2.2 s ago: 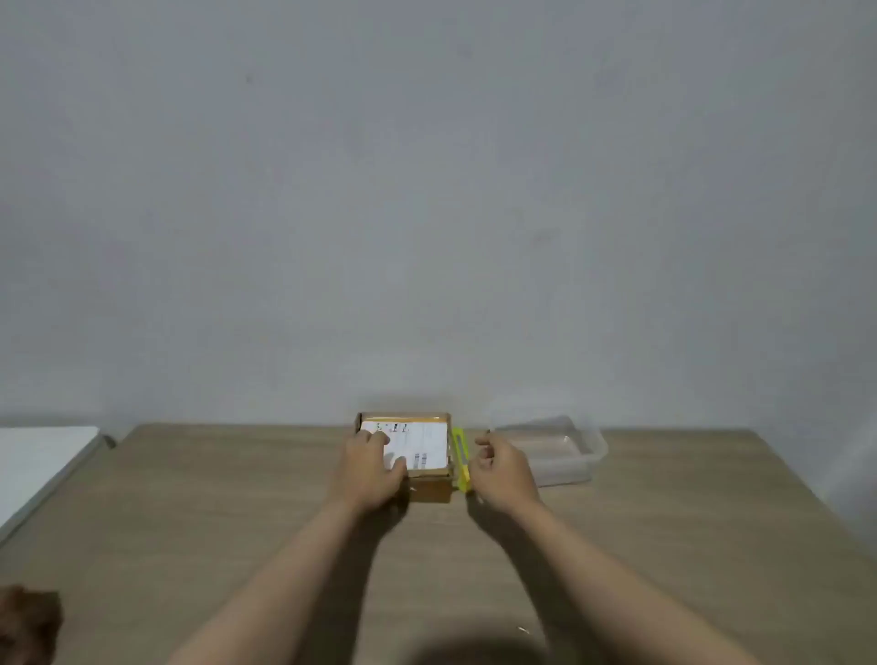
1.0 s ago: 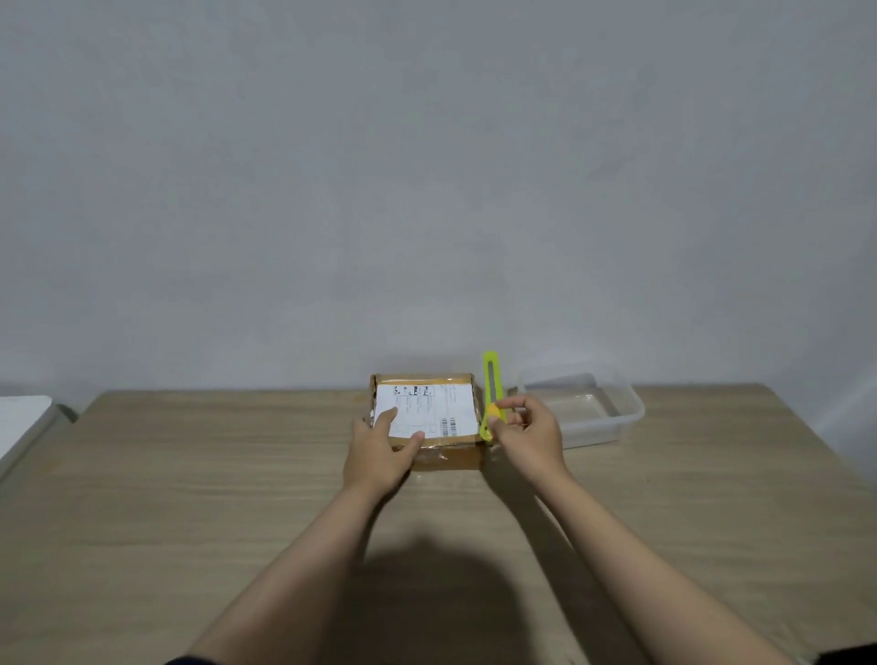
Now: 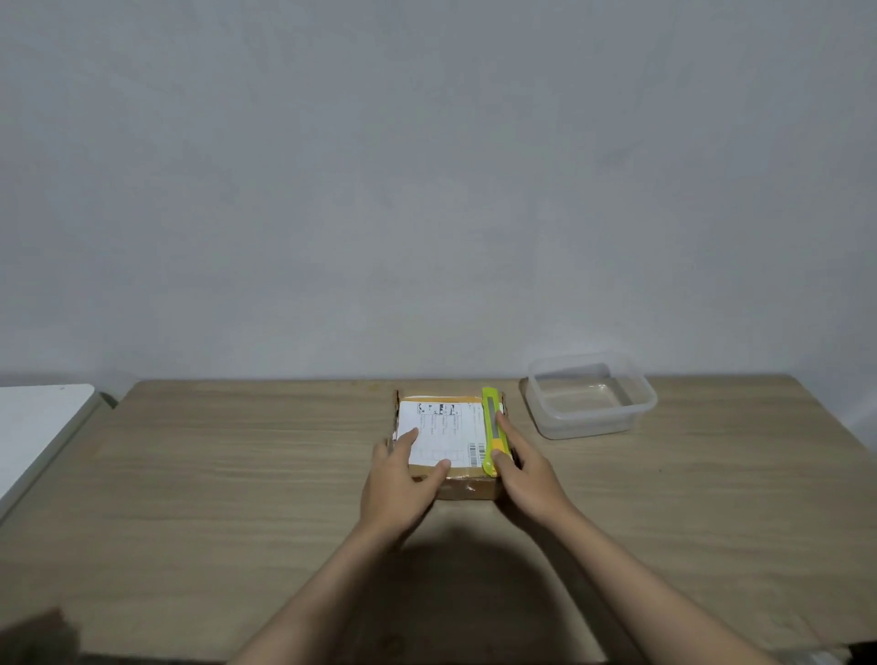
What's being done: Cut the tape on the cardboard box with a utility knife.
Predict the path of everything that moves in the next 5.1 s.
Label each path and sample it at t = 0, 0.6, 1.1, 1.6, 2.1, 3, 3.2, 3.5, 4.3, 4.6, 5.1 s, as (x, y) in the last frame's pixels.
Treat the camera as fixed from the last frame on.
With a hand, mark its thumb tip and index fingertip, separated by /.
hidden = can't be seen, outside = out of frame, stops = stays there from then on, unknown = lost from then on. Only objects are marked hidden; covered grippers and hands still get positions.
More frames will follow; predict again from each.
cardboard box with white label: (449, 443) (465, 503) (470, 504) (471, 505) (471, 505) (471, 505) (471, 505) (471, 505) (473, 518) (485, 503) (500, 510)
yellow-green utility knife: (493, 431) (520, 493) (556, 483) (574, 492) (561, 501) (547, 516) (550, 523) (560, 549) (580, 541) (588, 534) (584, 514)
left hand: (445, 459)/(414, 425) (468, 527)/(428, 486) (468, 526)/(427, 477) (471, 527)/(427, 463) (471, 528)/(427, 463) (473, 531)/(427, 464) (473, 531)/(426, 463) (473, 525)/(425, 463) (437, 582)/(423, 466) (493, 573)/(443, 496) (505, 580)/(464, 488)
right hand: (495, 451)/(496, 411) (509, 509)/(523, 473) (560, 501)/(553, 467) (571, 498)/(568, 470) (562, 511)/(550, 497) (557, 525)/(555, 529) (568, 541)/(562, 541) (578, 562)/(567, 555) (577, 549)/(572, 511) (590, 546)/(582, 511) (586, 521)/(582, 490)

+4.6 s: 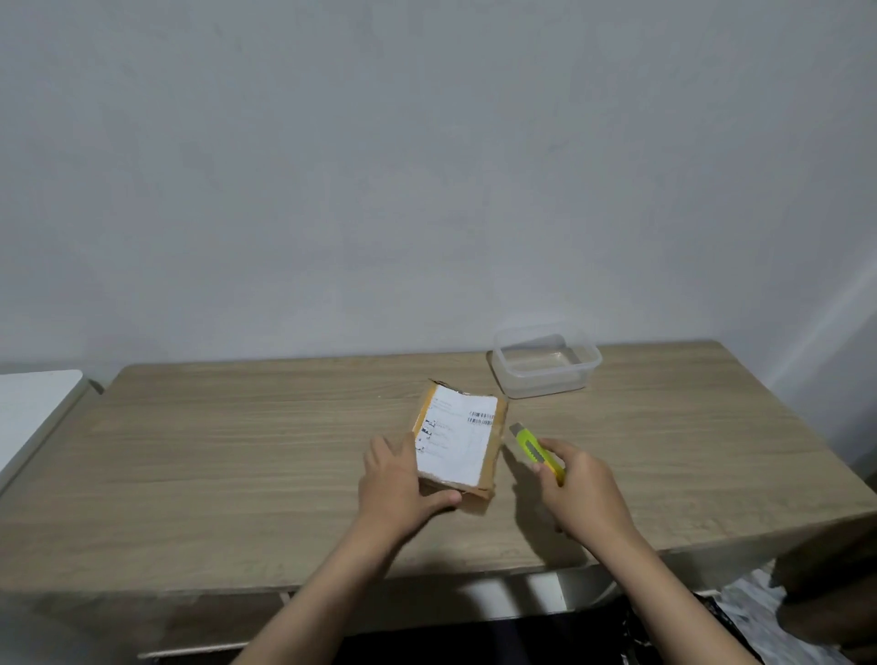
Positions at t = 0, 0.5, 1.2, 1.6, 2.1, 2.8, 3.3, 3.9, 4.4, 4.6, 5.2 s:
cardboard box with white label: (456, 444) (469, 449) (469, 448) (467, 449) (469, 450) (470, 462) (467, 454) (490, 467) (478, 462) stops
yellow-green utility knife: (539, 454) (537, 444) (535, 437) (538, 442) (547, 459) (565, 454) (575, 462) (574, 465) (553, 451) (548, 447) (540, 446)
left hand: (464, 495)/(420, 441) (474, 500)/(438, 433) (476, 501)/(437, 429) (475, 498)/(437, 429) (477, 499)/(438, 431) (477, 530)/(447, 450) (502, 508)/(463, 464) (510, 506)/(465, 432) (518, 498)/(450, 437) stops
right hand: (540, 462)/(534, 438) (539, 448)/(536, 427) (533, 440)/(529, 422) (539, 442)/(533, 425) (551, 460)/(542, 444) (565, 456)/(558, 436) (578, 469)/(569, 445) (577, 473)/(569, 449) (561, 462)/(545, 439) (555, 460)/(543, 441) (555, 459)/(547, 460)

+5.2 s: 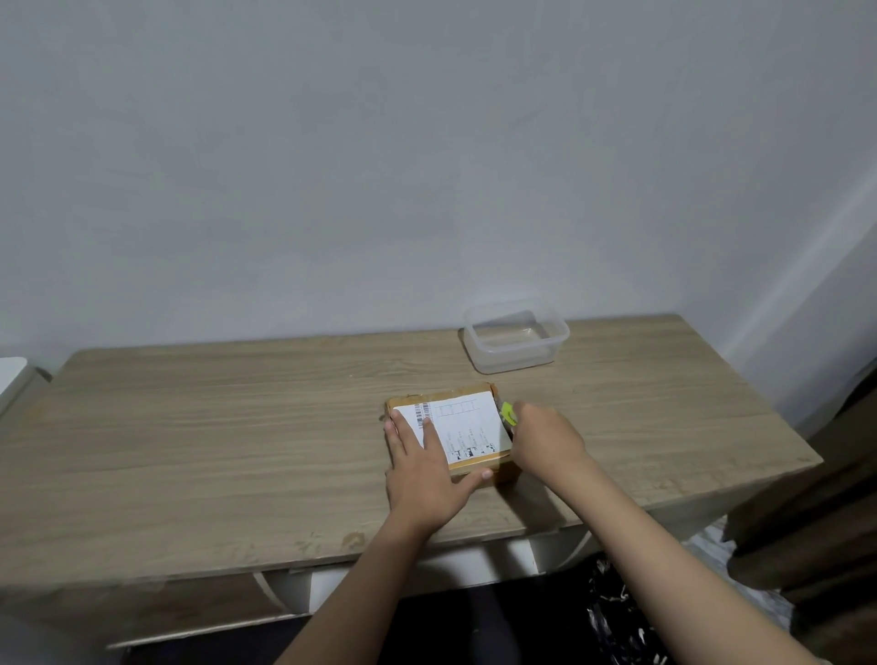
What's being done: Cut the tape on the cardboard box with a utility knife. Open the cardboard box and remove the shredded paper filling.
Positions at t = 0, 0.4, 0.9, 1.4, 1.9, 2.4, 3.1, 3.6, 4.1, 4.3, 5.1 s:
cardboard box with white label: (449, 437) (451, 438) (452, 439) (439, 436) (413, 421) (424, 424) (402, 416) (369, 408) (364, 402) stops
yellow-green utility knife: (510, 417) (513, 429) (534, 448) (550, 429) (524, 430) (528, 427) (491, 430) (489, 401) (460, 370) (446, 366) (447, 353)
left hand: (489, 466)/(420, 411) (489, 467)/(421, 412) (488, 468)/(422, 413) (459, 462)/(414, 401) (437, 441)/(398, 409) (460, 471)/(399, 406) (448, 443)/(351, 420) (344, 442)/(323, 397) (379, 436)/(329, 404) stops
right hand: (524, 429)/(516, 430) (533, 442)/(523, 435) (541, 459)/(533, 445) (555, 441)/(546, 412) (531, 444)/(526, 402) (534, 442)/(527, 405) (497, 438)/(491, 417) (495, 411)/(490, 389) (451, 388)/(460, 369) (445, 392)/(445, 366) (438, 387)/(441, 364)

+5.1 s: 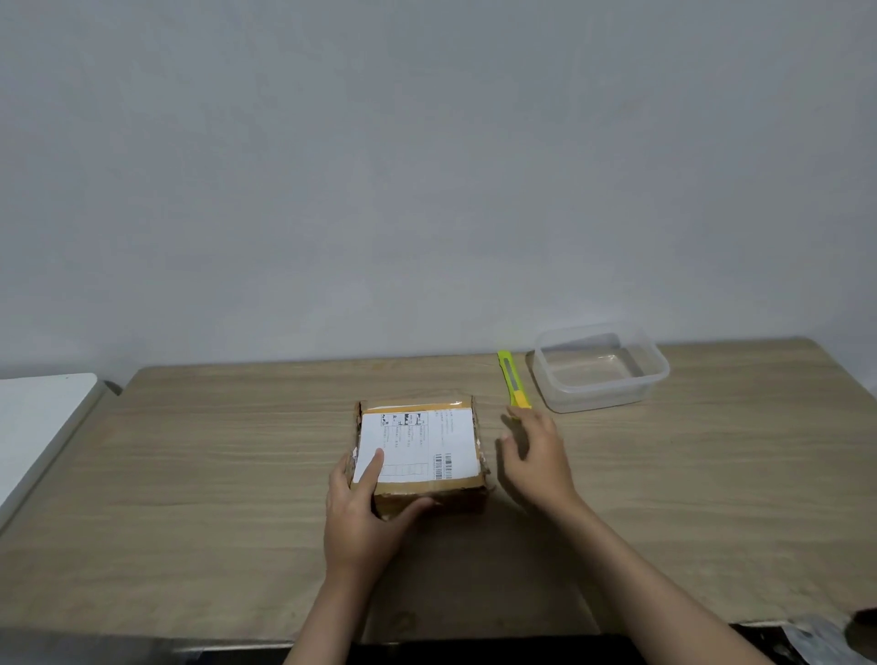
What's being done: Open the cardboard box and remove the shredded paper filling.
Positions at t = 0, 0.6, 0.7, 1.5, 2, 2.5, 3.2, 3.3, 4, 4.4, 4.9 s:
cardboard box with white label: (419, 454) (488, 495) (489, 500) (493, 499) (495, 498) (490, 498) (492, 510) (493, 508) (490, 490) stops
left hand: (431, 501)/(382, 451) (478, 540)/(438, 476) (480, 549)/(435, 478) (453, 505)/(432, 471) (451, 497)/(433, 501) (410, 497)/(424, 460) (429, 481)/(423, 465) (438, 487)/(425, 464) (464, 482)/(430, 427) (459, 496)/(449, 448) (487, 513)/(484, 439)
right hand: (504, 433)/(508, 404) (542, 504)/(550, 496) (547, 496)/(553, 501) (538, 527)/(568, 478) (539, 495)/(553, 478) (542, 502)/(540, 462) (536, 488)/(545, 446) (535, 476)/(557, 444) (521, 431)/(526, 412) (514, 476)/(514, 442) (509, 500)/(508, 455)

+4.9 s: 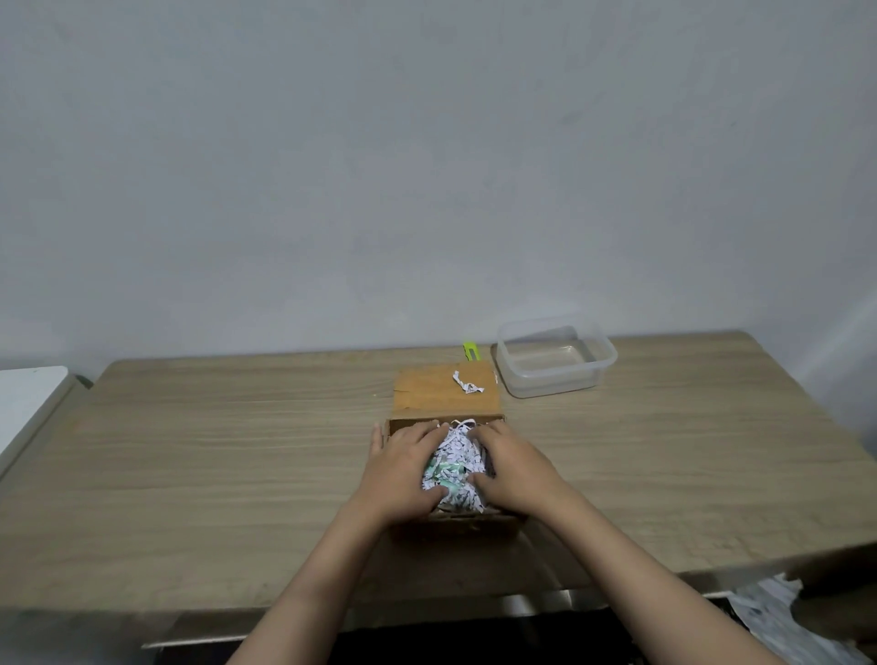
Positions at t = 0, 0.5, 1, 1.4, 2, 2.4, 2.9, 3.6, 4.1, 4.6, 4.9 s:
bunch of white shredded paper: (455, 469) (455, 472) (451, 475) (450, 471) (446, 476) (447, 475) (446, 473) (511, 415) (571, 425) (656, 407) (720, 434)
left hand: (448, 485)/(447, 419) (443, 476)/(431, 476) (444, 469)/(436, 470) (434, 482)/(440, 421) (430, 495)/(428, 453) (430, 498)/(431, 449) (446, 500)/(438, 440) (486, 437)/(498, 369) (540, 442)/(546, 380) (614, 427)/(618, 364) (686, 452)/(685, 386)
right hand: (469, 472)/(469, 433) (476, 464)/(469, 436) (459, 467)/(473, 468) (463, 506)/(458, 434) (453, 509)/(446, 447) (451, 504)/(458, 447) (450, 509)/(462, 447) (525, 451)/(531, 378) (577, 459)/(573, 379) (660, 440)/(650, 366) (723, 466)/(713, 383)

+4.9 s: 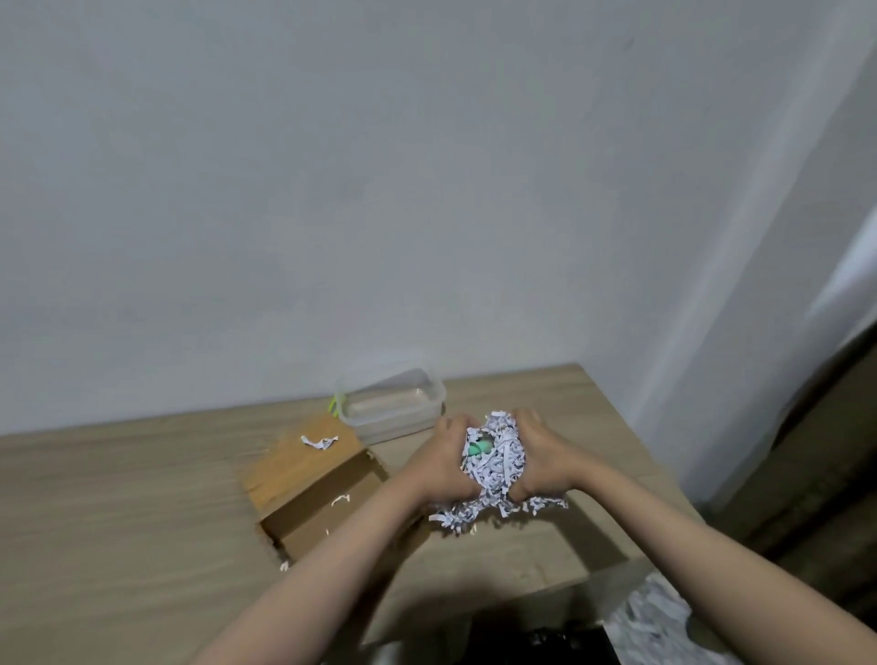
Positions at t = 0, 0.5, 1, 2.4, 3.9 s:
cardboard box with white label: (334, 525) (334, 525) (334, 525) (355, 512) (356, 514)
bunch of white shredded paper: (493, 465) (543, 486) (545, 480) (516, 495) (516, 495)
left hand: (475, 485)/(479, 421) (524, 502)/(525, 450) (521, 495)/(517, 439) (303, 596)/(279, 483) (305, 590)/(284, 485)
right hand: (505, 496)/(507, 417) (554, 520)/(550, 457) (552, 514)/(548, 433) (378, 520)/(384, 528) (378, 570)/(394, 530)

